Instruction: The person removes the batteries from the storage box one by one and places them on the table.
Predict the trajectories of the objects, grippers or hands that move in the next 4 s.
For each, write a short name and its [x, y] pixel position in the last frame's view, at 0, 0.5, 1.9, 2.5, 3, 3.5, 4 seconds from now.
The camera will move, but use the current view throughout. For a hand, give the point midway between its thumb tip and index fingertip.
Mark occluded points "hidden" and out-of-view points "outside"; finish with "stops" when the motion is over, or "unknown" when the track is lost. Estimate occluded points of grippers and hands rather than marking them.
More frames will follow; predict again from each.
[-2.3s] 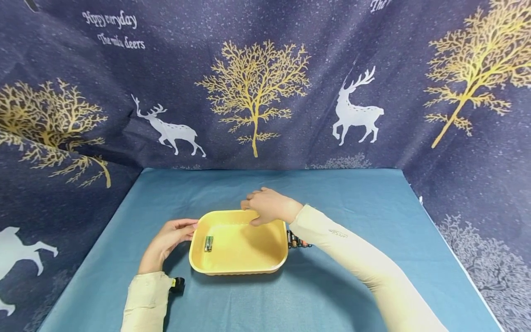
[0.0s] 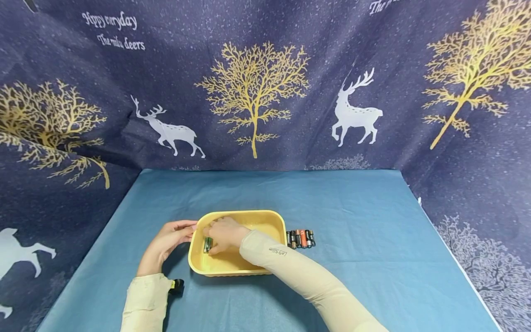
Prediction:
small green battery: [209, 244] [210, 244] [226, 239] [237, 232] [253, 221] [263, 221] [275, 220]
right hand: [205, 248] [205, 248] [221, 244] [233, 235] [249, 224] [260, 224] [272, 222]

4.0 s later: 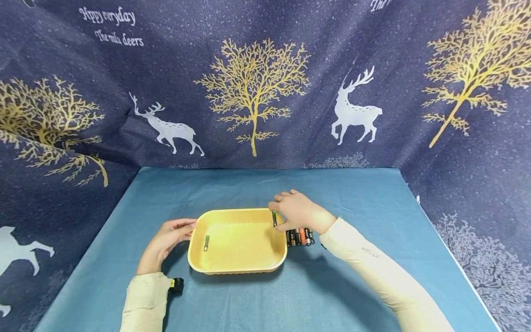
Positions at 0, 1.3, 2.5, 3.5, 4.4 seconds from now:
small green battery: [275, 219] [313, 230] [315, 234] stops
right hand: [271, 220] [312, 232] [312, 239] [275, 211] [222, 219]

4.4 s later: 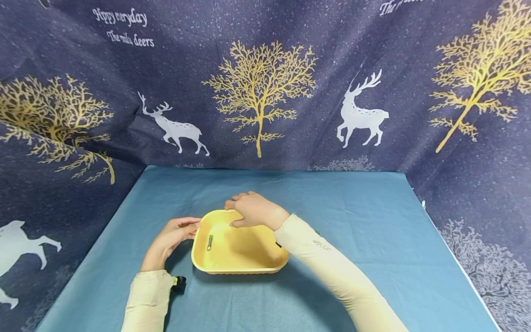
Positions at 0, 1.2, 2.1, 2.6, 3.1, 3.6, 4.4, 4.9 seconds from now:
small green battery: [210, 243] [210, 243] [210, 242] [214, 243] [220, 242] [225, 238] [233, 230] [243, 229]
right hand: [227, 219] [205, 242] [206, 245] [209, 244] [217, 247] [222, 244] [229, 233] [239, 232]

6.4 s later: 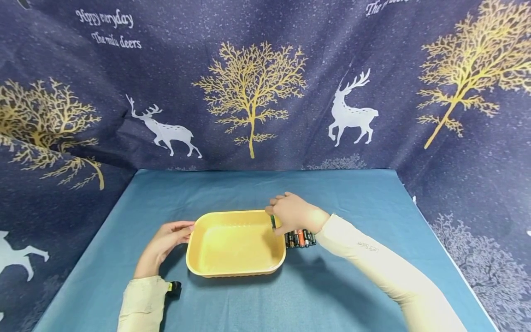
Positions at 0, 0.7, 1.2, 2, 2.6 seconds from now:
small green battery: [273, 222] [296, 221] [309, 225] [318, 234] [317, 235]
right hand: [269, 226] [293, 223] [309, 228] [318, 239] [316, 239]

